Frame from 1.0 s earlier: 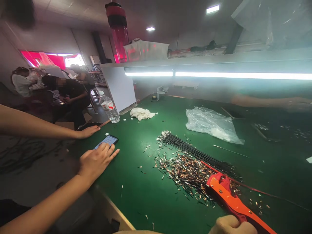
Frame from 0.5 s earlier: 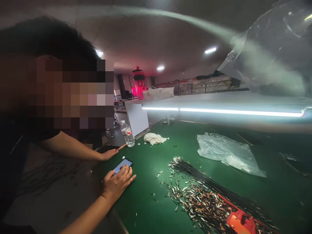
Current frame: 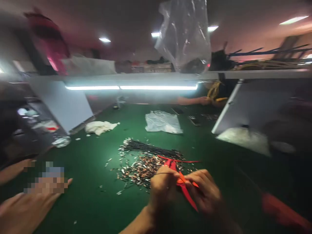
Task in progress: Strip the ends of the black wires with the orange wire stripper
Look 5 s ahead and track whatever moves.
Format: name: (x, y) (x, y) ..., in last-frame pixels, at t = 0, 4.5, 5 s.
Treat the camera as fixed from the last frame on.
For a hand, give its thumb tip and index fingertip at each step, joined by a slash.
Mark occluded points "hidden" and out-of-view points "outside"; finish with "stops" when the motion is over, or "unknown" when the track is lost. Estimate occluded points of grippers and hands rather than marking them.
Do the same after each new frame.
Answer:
left hand: (164, 172)/(166, 175) (170, 174)/(173, 170) (168, 169)/(172, 171)

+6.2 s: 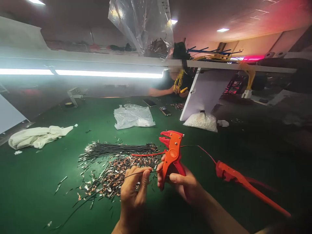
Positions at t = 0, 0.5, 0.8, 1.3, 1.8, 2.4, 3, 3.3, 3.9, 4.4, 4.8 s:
orange wire stripper: (172, 156) (175, 154) (173, 155) (160, 167) (162, 168) (164, 168) (177, 151) (174, 153) (170, 158) (164, 164) (168, 157)
thin black wire: (115, 182) (110, 179) (119, 188) (145, 212) (90, 193) (96, 181) (102, 164) (125, 174) (121, 189) (132, 194) (137, 205)
left hand: (146, 173)/(149, 170) (143, 171)/(144, 169) (141, 174)/(144, 168) (151, 180)/(155, 175) (122, 165)/(128, 162) (125, 164)/(131, 167) (129, 159)/(134, 162) (147, 169)/(149, 172) (149, 180)/(151, 180) (151, 185)/(156, 188) (152, 190)/(158, 191)
right hand: (171, 177)/(165, 162) (174, 174)/(167, 159) (170, 175)/(165, 160) (161, 193)/(151, 179) (169, 197)/(153, 181) (166, 193)/(154, 176) (171, 164)/(168, 156) (169, 171)/(166, 160) (164, 175)/(162, 169) (165, 181)/(162, 173) (169, 173)/(166, 163)

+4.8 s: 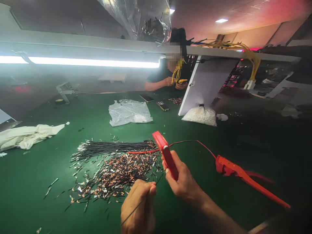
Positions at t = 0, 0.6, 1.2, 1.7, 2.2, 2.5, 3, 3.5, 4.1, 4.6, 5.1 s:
orange wire stripper: (167, 155) (176, 148) (168, 153) (161, 162) (163, 159) (164, 160) (156, 183) (160, 173) (154, 179) (154, 182) (163, 163)
thin black wire: (133, 211) (113, 201) (124, 212) (115, 205) (167, 210) (139, 189) (71, 216) (84, 210) (96, 221) (111, 231) (100, 182)
left hand: (150, 192)/(156, 193) (137, 180)/(140, 175) (138, 185)/(143, 181) (126, 180)/(129, 177) (162, 199)/(166, 193) (134, 189)/(140, 187) (111, 180)/(118, 180) (123, 184)/(129, 187) (132, 183)/(138, 189) (136, 187)/(142, 188) (131, 172)/(136, 184)
right hand: (168, 172)/(165, 162) (170, 164)/(167, 153) (163, 172)/(161, 162) (170, 201)/(151, 175) (169, 191)/(154, 161) (168, 201)/(153, 170) (154, 222)/(144, 199) (169, 217)/(148, 187) (152, 210)/(146, 201) (148, 203)/(153, 213) (160, 178)/(152, 177)

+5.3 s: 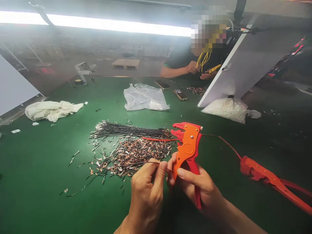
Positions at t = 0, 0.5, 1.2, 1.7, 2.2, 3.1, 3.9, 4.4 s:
orange wire stripper: (188, 150) (187, 152) (182, 172) (182, 173) (181, 176) (184, 171) (182, 170) (181, 169)
thin black wire: (128, 165) (147, 168) (116, 152) (114, 152) (120, 155) (123, 155) (119, 150) (122, 151)
left hand: (164, 164)/(167, 179) (167, 167)/(173, 179) (139, 146)/(144, 147) (141, 149)/(144, 153) (146, 152)/(151, 156) (149, 152)/(151, 161) (147, 152)/(149, 157) (148, 153)/(150, 157)
right hand: (179, 171)/(174, 162) (176, 174)/(172, 161) (182, 205)/(170, 193) (183, 213)/(170, 205) (180, 212)/(171, 211) (182, 197)/(183, 203) (185, 196)/(173, 198) (185, 196)/(177, 198)

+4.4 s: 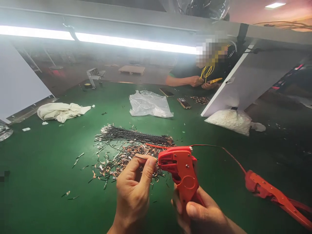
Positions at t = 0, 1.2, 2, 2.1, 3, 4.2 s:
orange wire stripper: (186, 179) (189, 168) (187, 176) (186, 178) (188, 184) (191, 176)
thin black wire: (129, 157) (123, 155) (125, 157) (125, 157) (119, 163) (117, 164)
left hand: (155, 160)/(156, 164) (151, 157)/(152, 161) (148, 157)/(147, 155) (149, 157)/(147, 155) (154, 163)/(157, 162) (149, 162)/(152, 160)
right hand: (190, 208)/(181, 210) (192, 189)/(176, 187) (185, 208)/(173, 196) (185, 214)/(172, 200) (187, 221)/(178, 218) (200, 203)/(180, 201)

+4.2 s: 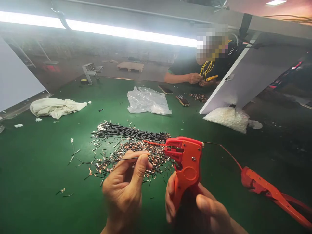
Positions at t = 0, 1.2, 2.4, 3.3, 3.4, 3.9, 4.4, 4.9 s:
orange wire stripper: (188, 173) (198, 156) (203, 151) (198, 154) (199, 154) (184, 163) (180, 175) (178, 177)
thin black wire: (111, 161) (141, 204) (148, 217) (142, 209) (143, 209) (137, 203) (149, 201) (156, 204)
left hand: (144, 159)/(148, 157) (174, 178)/(180, 177) (170, 181)/(172, 192) (171, 175)/(173, 180) (170, 177)/(174, 181) (155, 173)/(160, 173) (158, 173)/(164, 178) (161, 180)/(167, 184)
right hand: (196, 199)/(176, 197) (182, 171)/(182, 165) (185, 163)/(186, 161) (182, 169)/(181, 163) (182, 170)/(182, 164) (186, 210)/(169, 180) (178, 213)/(169, 201) (173, 199)/(164, 208)

